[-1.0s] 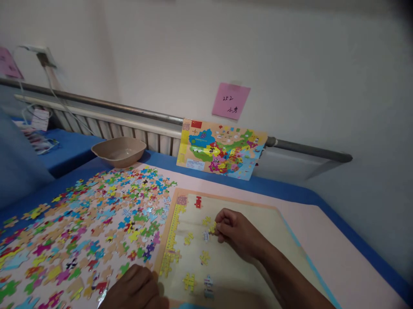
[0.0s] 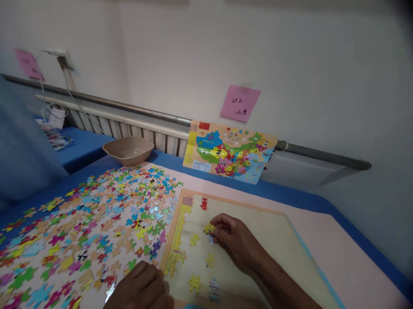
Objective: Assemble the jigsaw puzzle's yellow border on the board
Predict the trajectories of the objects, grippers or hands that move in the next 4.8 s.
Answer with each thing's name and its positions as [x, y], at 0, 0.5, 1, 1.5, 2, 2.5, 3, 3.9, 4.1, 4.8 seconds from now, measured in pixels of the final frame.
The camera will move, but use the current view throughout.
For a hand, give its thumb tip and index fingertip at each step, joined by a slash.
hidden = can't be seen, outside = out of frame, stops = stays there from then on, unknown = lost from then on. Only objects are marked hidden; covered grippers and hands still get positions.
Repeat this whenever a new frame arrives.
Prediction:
yellow jigsaw piece: [209, 229] [197, 251] [183, 277] [174, 289] [169, 292] [171, 293] [169, 292] [174, 290] [174, 286] [173, 285]
left hand: [170, 287]/[166, 304] outside [168, 298]/[165, 308] [163, 289]/[166, 301] [163, 283]/[158, 304] [163, 288]/[166, 291] [164, 289]/[168, 287] [162, 293]/[169, 296] [163, 289]/[168, 294] [160, 294]/[166, 294]
right hand: [212, 231]/[212, 228] [202, 253]/[200, 249] [182, 282]/[188, 277] [178, 293]/[179, 292] [171, 299]/[175, 295] [174, 296]/[176, 293] [171, 306]/[174, 293] [173, 273]/[181, 268] [175, 272]/[179, 269] [173, 288]/[178, 273]

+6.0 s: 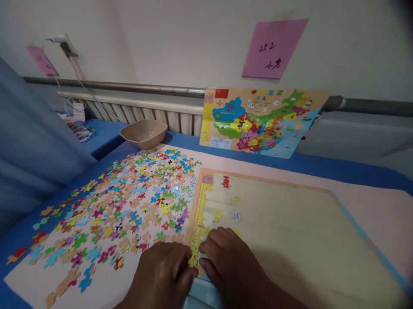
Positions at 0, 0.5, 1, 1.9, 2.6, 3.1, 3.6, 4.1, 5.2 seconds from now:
left hand: [183, 264]/[184, 269] [182, 266]/[183, 270] [182, 265]/[182, 271] [184, 263]/[186, 263] [183, 266]/[189, 273] [180, 260]/[181, 270] [180, 259]/[177, 271] [183, 262]/[183, 266] [185, 249]/[189, 246]
right hand: [202, 256]/[203, 259] [201, 258]/[202, 259] [203, 255]/[203, 257] [201, 247]/[199, 250] [202, 249]/[198, 248] [199, 247]/[199, 249] [203, 237]/[203, 244] [203, 238]/[204, 245] [193, 258]/[198, 258]

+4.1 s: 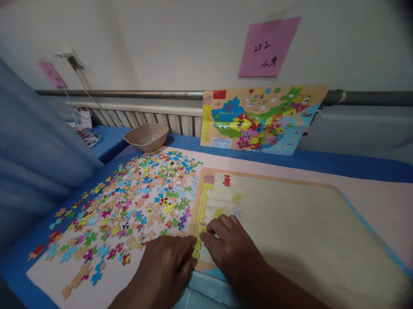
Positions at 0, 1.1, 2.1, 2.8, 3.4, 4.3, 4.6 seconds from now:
left hand: [187, 258]/[187, 263] [188, 246]/[191, 243] [185, 262]/[192, 259] [195, 253]/[197, 261] [189, 252]/[196, 255] [187, 256]/[194, 250] [188, 254]/[190, 258]
right hand: [206, 235]/[206, 243] [195, 255]/[201, 254] [206, 235]/[207, 243] [203, 237]/[205, 243] stops

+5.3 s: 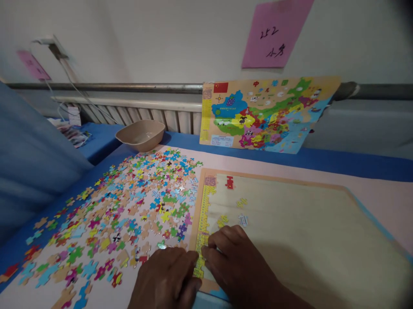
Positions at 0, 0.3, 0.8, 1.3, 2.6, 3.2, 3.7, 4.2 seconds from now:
yellow jigsaw piece: [199, 267] [199, 267] [198, 267] [197, 268] [198, 272] [198, 272] [203, 280] [230, 240]
left hand: [187, 271]/[197, 264] [185, 272]/[193, 269] [184, 275]/[193, 269] [185, 276]/[192, 267] [188, 274]/[193, 272] [188, 272]/[191, 279] [194, 275]/[195, 284] [199, 279]/[195, 289]
right hand: [207, 252]/[208, 260] [205, 252]/[207, 260] [205, 250]/[205, 258] [204, 251]/[203, 257] [207, 263]/[206, 272] [206, 262]/[206, 274] [217, 275]/[214, 287] [240, 233]/[242, 246]

